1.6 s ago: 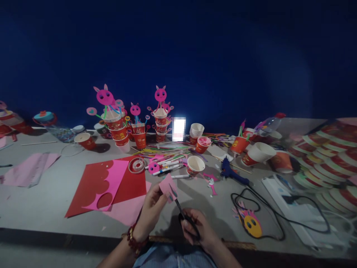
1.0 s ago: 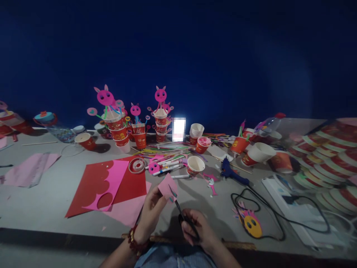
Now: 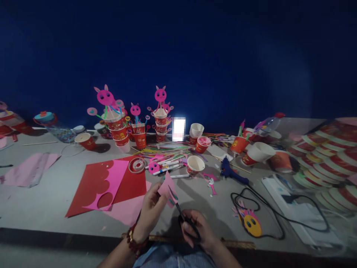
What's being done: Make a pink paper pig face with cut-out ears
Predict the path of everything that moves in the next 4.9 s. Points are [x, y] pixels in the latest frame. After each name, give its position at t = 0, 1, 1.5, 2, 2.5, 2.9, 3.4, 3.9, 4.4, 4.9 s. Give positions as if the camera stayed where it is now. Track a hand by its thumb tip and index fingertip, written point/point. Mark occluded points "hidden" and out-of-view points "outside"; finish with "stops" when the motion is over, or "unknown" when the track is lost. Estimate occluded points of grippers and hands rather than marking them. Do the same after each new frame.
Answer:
black-handled scissors: [181, 213] [181, 212] [192, 226] [192, 191] [190, 197] [195, 192] [192, 195] [184, 208] stops
light pink paper strip: [168, 188] [169, 185] [167, 187] [174, 188] [174, 185] [173, 183] [177, 179] stops
small pink paper ear cutout: hidden hidden hidden hidden hidden [182, 200] [176, 194] [178, 191] stops
left hand: [168, 191]/[168, 190] [168, 190]/[170, 189] [166, 188]/[166, 187] [171, 193]/[170, 185] [169, 189]/[170, 192] [162, 188]/[161, 179] [176, 192]/[175, 197] [175, 188]/[174, 194] stops
right hand: [182, 223]/[184, 227] [181, 221]/[184, 224] [194, 244]/[202, 240] [176, 200]/[185, 196] [181, 205]/[185, 201] [183, 202]/[187, 199] [183, 203]/[187, 200] [182, 218]/[181, 215] [181, 215]/[178, 215] [181, 215]/[179, 213]

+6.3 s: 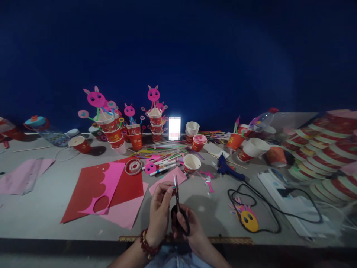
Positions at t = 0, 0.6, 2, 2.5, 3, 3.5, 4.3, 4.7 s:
black-handled scissors: [177, 205] [178, 205] [184, 202] [182, 210] [182, 211] [188, 197] [194, 193] [195, 198]
small pink paper ear cutout: [173, 188] [174, 188] [175, 199] [173, 197] [173, 196] [176, 197] hidden hidden
left hand: [170, 188]/[172, 190] [171, 189]/[173, 191] [175, 196]/[173, 200] [174, 195]/[171, 200] [174, 194]/[171, 199] [177, 195]/[174, 200] [154, 190]/[154, 183] [156, 190]/[155, 191]
right hand: [177, 212]/[173, 219] [177, 213]/[171, 219] [177, 210]/[183, 207] [177, 220]/[185, 221] [177, 219]/[186, 222] [177, 204]/[182, 202] [196, 199]/[198, 201] [191, 204]/[196, 207]

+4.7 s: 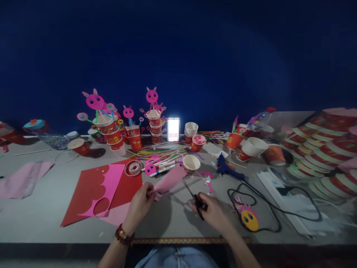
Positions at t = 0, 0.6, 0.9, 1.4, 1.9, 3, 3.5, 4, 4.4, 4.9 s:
black-handled scissors: [195, 198] [177, 216] [176, 212] [177, 211] [178, 211] [179, 214] stops
light pink paper strip: [170, 180] [158, 182] [162, 180] [161, 182] [162, 181] [166, 180] [167, 181] [168, 181] stops
left hand: [156, 191]/[155, 192] [158, 188]/[156, 186] [161, 188]/[160, 188] [162, 187]/[159, 187] [161, 188]/[159, 187] [163, 187]/[161, 185] [161, 185]/[162, 185] [162, 184]/[164, 185] stops
right hand: [191, 205]/[196, 207] [176, 227]/[180, 227] [177, 220]/[178, 223] [178, 218]/[178, 224] [178, 218]/[178, 224] [178, 224]/[182, 227] [175, 224]/[183, 226] [175, 224]/[185, 226] [174, 225]/[185, 228] [173, 227]/[187, 228]

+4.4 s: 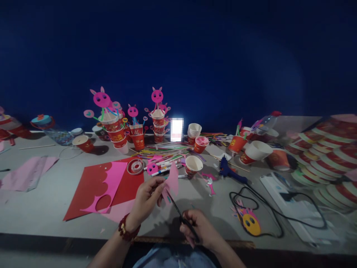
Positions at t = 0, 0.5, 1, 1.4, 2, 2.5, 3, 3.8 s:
light pink paper strip: [172, 182] [174, 181] [173, 186] [174, 187] [175, 188] [176, 188] [174, 186] [173, 184]
left hand: [165, 184]/[166, 184] [165, 183]/[168, 183] [166, 188]/[167, 198] [168, 190]/[169, 202] [168, 189]/[167, 200] [166, 188]/[167, 199] [167, 195]/[166, 202] [169, 193]/[169, 202]
right hand: [176, 225]/[186, 229] [174, 227]/[188, 229] [174, 222]/[188, 225] [178, 224]/[182, 226] [178, 222]/[184, 224] [173, 220]/[186, 223] [176, 220]/[183, 222] [177, 225]/[179, 223]

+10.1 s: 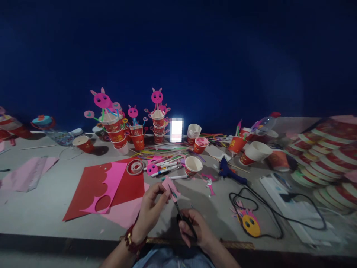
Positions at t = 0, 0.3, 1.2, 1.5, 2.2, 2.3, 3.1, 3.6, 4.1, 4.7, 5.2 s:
black-handled scissors: [179, 214] [178, 214] [178, 212] [178, 212] [204, 195] [196, 191] [200, 189] [213, 190] [208, 194] [206, 199] [198, 198]
light pink paper strip: [170, 187] [170, 187] [169, 186] [170, 186] [168, 186] [170, 187] [168, 187] [178, 181] [173, 182] stops
small pink paper ear cutout: hidden hidden hidden hidden hidden hidden hidden hidden [174, 198] [176, 200] [182, 204]
small pink paper ear cutout: hidden hidden hidden hidden [193, 206] [185, 197] [189, 192] [198, 194] [195, 198] [193, 202] [187, 204]
left hand: [169, 190]/[168, 198] [169, 190]/[168, 197] [169, 189]/[168, 195] [169, 188]/[169, 194] [168, 186]/[168, 189] [170, 187]/[171, 190] [163, 187]/[162, 188] [161, 180]/[159, 180] [166, 193]/[167, 192] [177, 200]/[178, 201] [185, 203]/[182, 206]
right hand: [179, 221]/[180, 223] [178, 221]/[178, 221] [175, 218]/[175, 218] [173, 217]/[177, 222] [193, 203]/[197, 201] [186, 195]/[190, 192] [190, 191]/[193, 188] [200, 191]/[203, 189] [196, 198]/[200, 195] [194, 202]/[198, 199] [185, 202]/[189, 199]

